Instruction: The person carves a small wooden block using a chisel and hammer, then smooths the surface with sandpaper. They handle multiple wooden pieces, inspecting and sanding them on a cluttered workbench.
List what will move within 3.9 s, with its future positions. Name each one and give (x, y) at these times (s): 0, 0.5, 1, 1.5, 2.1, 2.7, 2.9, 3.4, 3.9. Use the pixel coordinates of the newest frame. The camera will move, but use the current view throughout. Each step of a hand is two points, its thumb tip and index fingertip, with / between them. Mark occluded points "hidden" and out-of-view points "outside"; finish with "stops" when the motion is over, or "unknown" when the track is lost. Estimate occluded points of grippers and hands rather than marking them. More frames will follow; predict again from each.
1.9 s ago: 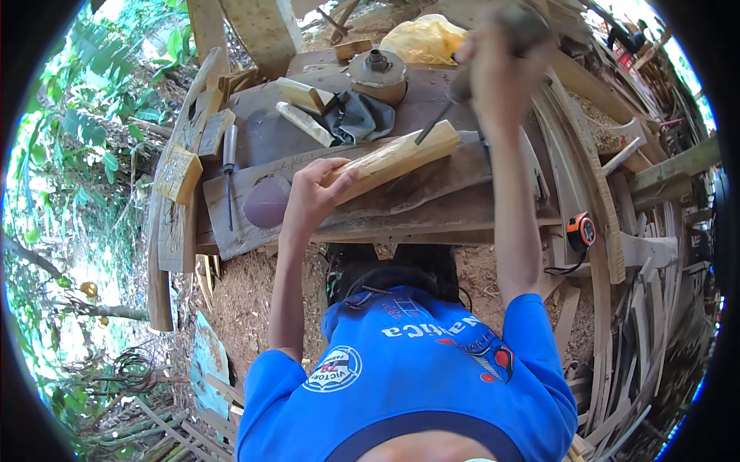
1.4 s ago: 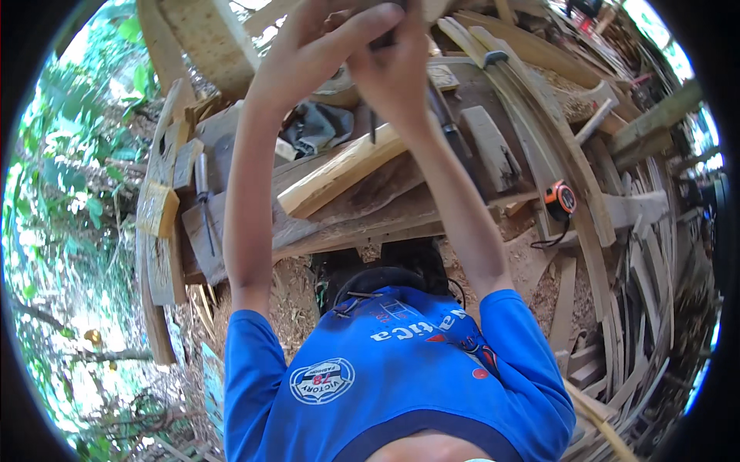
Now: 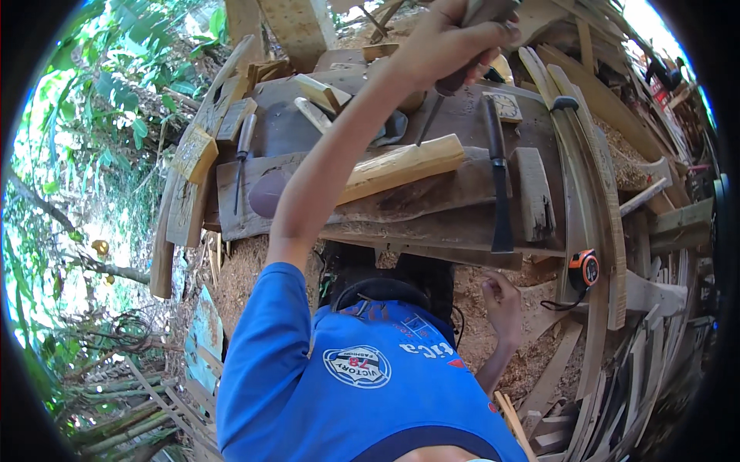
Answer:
tapered yellow wooden block: (393, 169) (393, 169) (393, 169) (393, 169) (393, 169) (393, 169) (393, 169) (392, 138) (359, 143)
narrow chisel with thick wooden handle: (457, 72) (477, 49) (430, 63) (478, 73) (441, 54) (451, 70) (455, 68) (437, 87) (303, 92)
long wide-bladed black chisel: (498, 167) (498, 167) (499, 162) (502, 166) (501, 165) (579, 131) (680, 82) hidden (493, 175)
left hand: (513, 30)/(507, 27) (522, 52)/(513, 42) (468, 10)/(465, 16) (494, 45)/(492, 39) (469, 20)/(460, 26) (499, 60)/(494, 53) (498, 62)/(498, 54) (461, 98)/(464, 79) (348, 76)/(336, 64)
right hand: (489, 281)/(489, 270) (538, 136)/(532, 121) (498, 192)/(512, 174) (491, 187)/(508, 179) (492, 185)/(506, 181) (579, 148)/(570, 144) (658, 107)/(637, 86) unknown

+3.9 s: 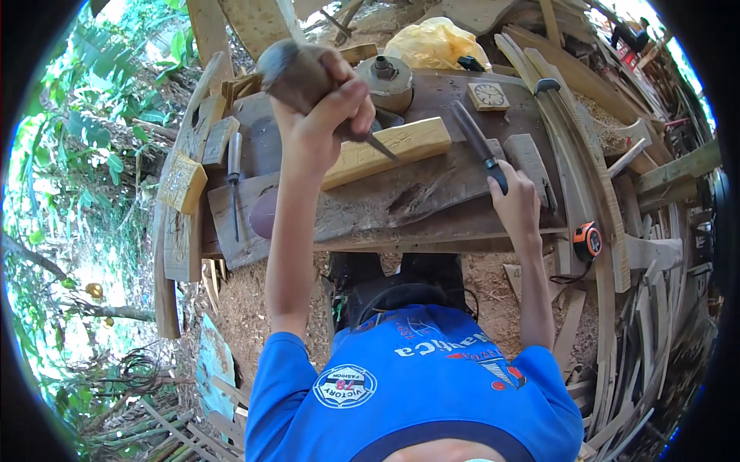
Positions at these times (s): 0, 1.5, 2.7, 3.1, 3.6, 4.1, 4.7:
tapered yellow wooden block: (379, 155) (360, 219) (339, 264) (335, 272) (365, 278) (349, 276) (390, 244)
narrow chisel with thick wooden handle: (330, 106) hidden (538, 144) stops
dark grey cloth: (363, 123) (363, 123) (363, 198) (345, 220) (391, 126) (413, 120) (413, 120)
round purple sandpaper disc: (266, 214) (266, 214) (266, 214) (266, 214) (266, 214) (287, 203) (412, 290)
left hand: (361, 86)/(343, 72) (347, 271)/(308, 243) (345, 306)/(339, 297) (349, 316)/(339, 309) (400, 341)/(392, 345) (370, 330)/(355, 333) (421, 347)/(399, 331)
right hand: (492, 180)/(501, 164) (474, 130)/(464, 114) (387, 234)/(361, 207) (382, 264)/(348, 237) (376, 108)/(384, 81) (294, 206)/(288, 182) (403, 283)/(396, 249)

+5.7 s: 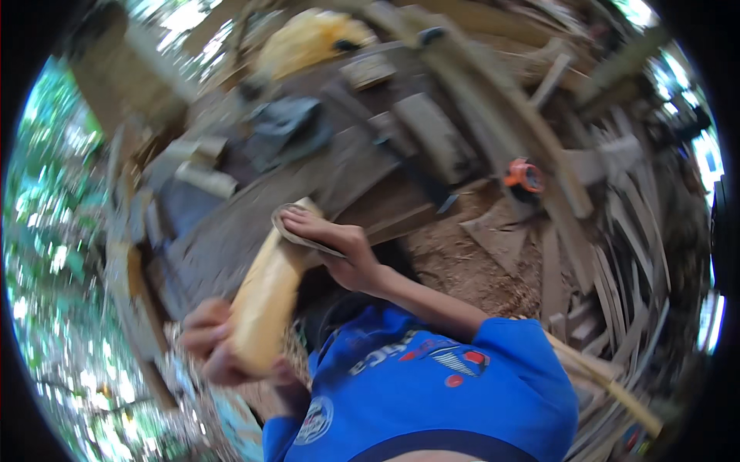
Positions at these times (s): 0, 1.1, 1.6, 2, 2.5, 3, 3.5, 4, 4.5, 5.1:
tapered yellow wooden block: (271, 289) (271, 235) (235, 273) (213, 278) (237, 283) (216, 286) (195, 285) (190, 262) (192, 297) (217, 302)
round purple sandpaper disc: (303, 231) (216, 292) (256, 244) (266, 217) (229, 267) (218, 265) (196, 253) (230, 227) (208, 274) (269, 228)
left hand: (274, 365)/(211, 339) (186, 286)/(167, 256) (165, 299)/(164, 274) (144, 319)/(145, 293) (187, 318)/(181, 298) (174, 326)/(178, 306) (145, 276)/(162, 271) (132, 246)/(137, 248) (137, 315)/(141, 290) (187, 345)/(177, 323)
right hand: (309, 253)/(285, 231) (244, 287)/(207, 224) (257, 270)/(226, 219) (248, 246)/(228, 226) (247, 265)/(213, 238) (252, 297)/(213, 269) (222, 254)/(193, 227) (239, 228)/(223, 213) (228, 286)/(204, 259) (274, 258)/(249, 239)

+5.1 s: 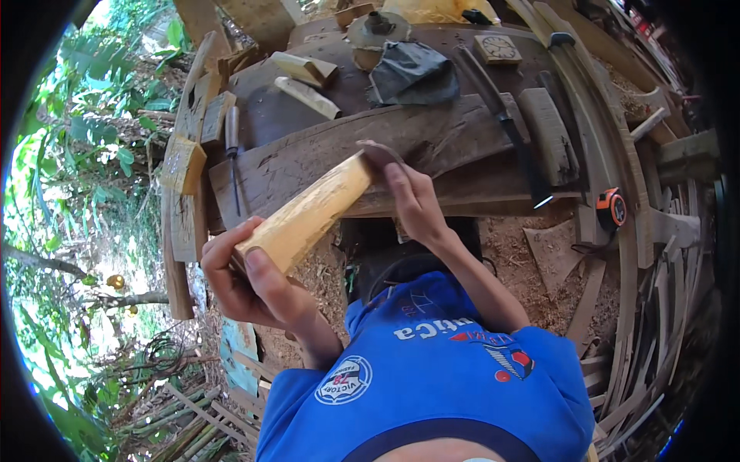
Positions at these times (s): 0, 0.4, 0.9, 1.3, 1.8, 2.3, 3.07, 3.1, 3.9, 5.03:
tapered yellow wooden block: (308, 215) (346, 226) (300, 211) (291, 203) (312, 195) (317, 184) (308, 174) (304, 176) (283, 220) (282, 235)
round purple sandpaper disc: (383, 158) (368, 178) (375, 180) (357, 177) (352, 164) (361, 159) (321, 146) (300, 150) (333, 176) (316, 184)
left hand: (254, 254)/(247, 226) (312, 294)/(298, 245) (212, 265)/(201, 217) (213, 250)/(201, 207) (243, 243)/(231, 189) (249, 223)/(232, 172) (234, 207)/(241, 155) (235, 206)/(241, 157) (225, 284)/(207, 236) (241, 314)/(222, 247)
right hand: (371, 192)/(349, 164) (372, 215)/(342, 182) (369, 196)/(362, 158) (352, 198)/(343, 153) (349, 178)/(338, 135) (373, 158)/(342, 129) (336, 169)/(312, 120) (328, 182)/(299, 122) (345, 204)/(322, 161) (329, 208)/(305, 171)

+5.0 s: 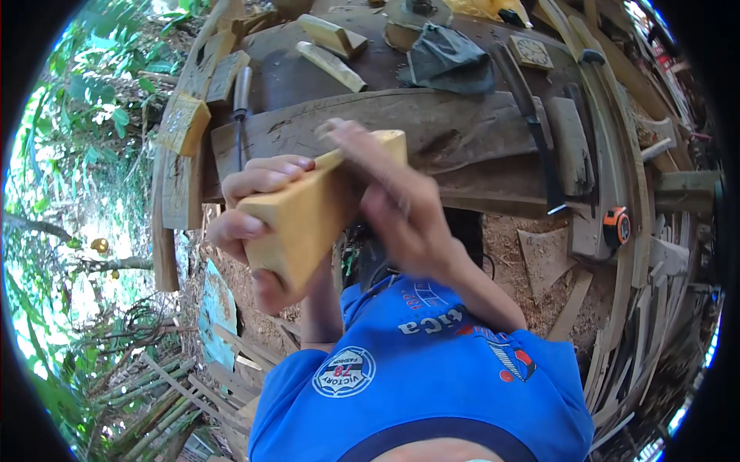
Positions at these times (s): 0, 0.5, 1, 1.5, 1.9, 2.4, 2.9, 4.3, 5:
tapered yellow wooden block: (312, 210) (392, 233) (367, 249) (399, 80) (403, 115) (391, 132) (376, 146) (374, 140) (311, 178)
round purple sandpaper disc: (353, 156) (429, 170) (405, 222) (450, 140) (490, 129) (356, 181) (429, 95) (444, 84) (562, 97)
left hand: (252, 301)/(235, 218) (339, 343)/(384, 240) (324, 337)/(364, 248) (408, 138)/(378, 87) (390, 150)/(361, 105) (363, 197)/(332, 163) (366, 195)/(337, 166) (363, 206)/(326, 179) (288, 252)/(216, 194)
right hand: (365, 186)/(342, 139) (432, 175)/(402, 149) (422, 210)/(391, 174) (468, 145)/(445, 116) (490, 134)/(485, 96) (368, 191)/(350, 168) (406, 118)/(395, 98) (428, 109)/(420, 91) (544, 78)/(568, 64)

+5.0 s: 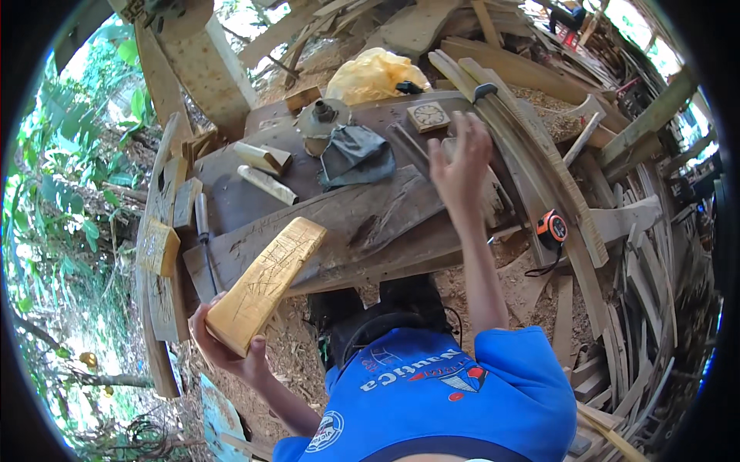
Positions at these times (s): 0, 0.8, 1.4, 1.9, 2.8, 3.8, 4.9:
tapered yellow wooden block: (266, 284) (272, 273) (259, 274) (240, 273) (247, 246) (256, 269) (262, 283)
dark grey cloth: (356, 157) (266, 292) (301, 215) (267, 229) (287, 231) (335, 247) (339, 226)
left hand: (260, 341)/(200, 305) (238, 342)/(210, 298) (218, 314)/(194, 279) (196, 303)/(179, 268) (175, 267)/(187, 224) (174, 306)/(189, 255) (185, 319)/(185, 281)
right hand: (436, 140)/(452, 117) (267, 292)/(244, 260) (292, 226)/(272, 218) (262, 230)/(246, 224) (298, 227)/(281, 220) (339, 234)/(323, 227) (344, 200)/(326, 206)

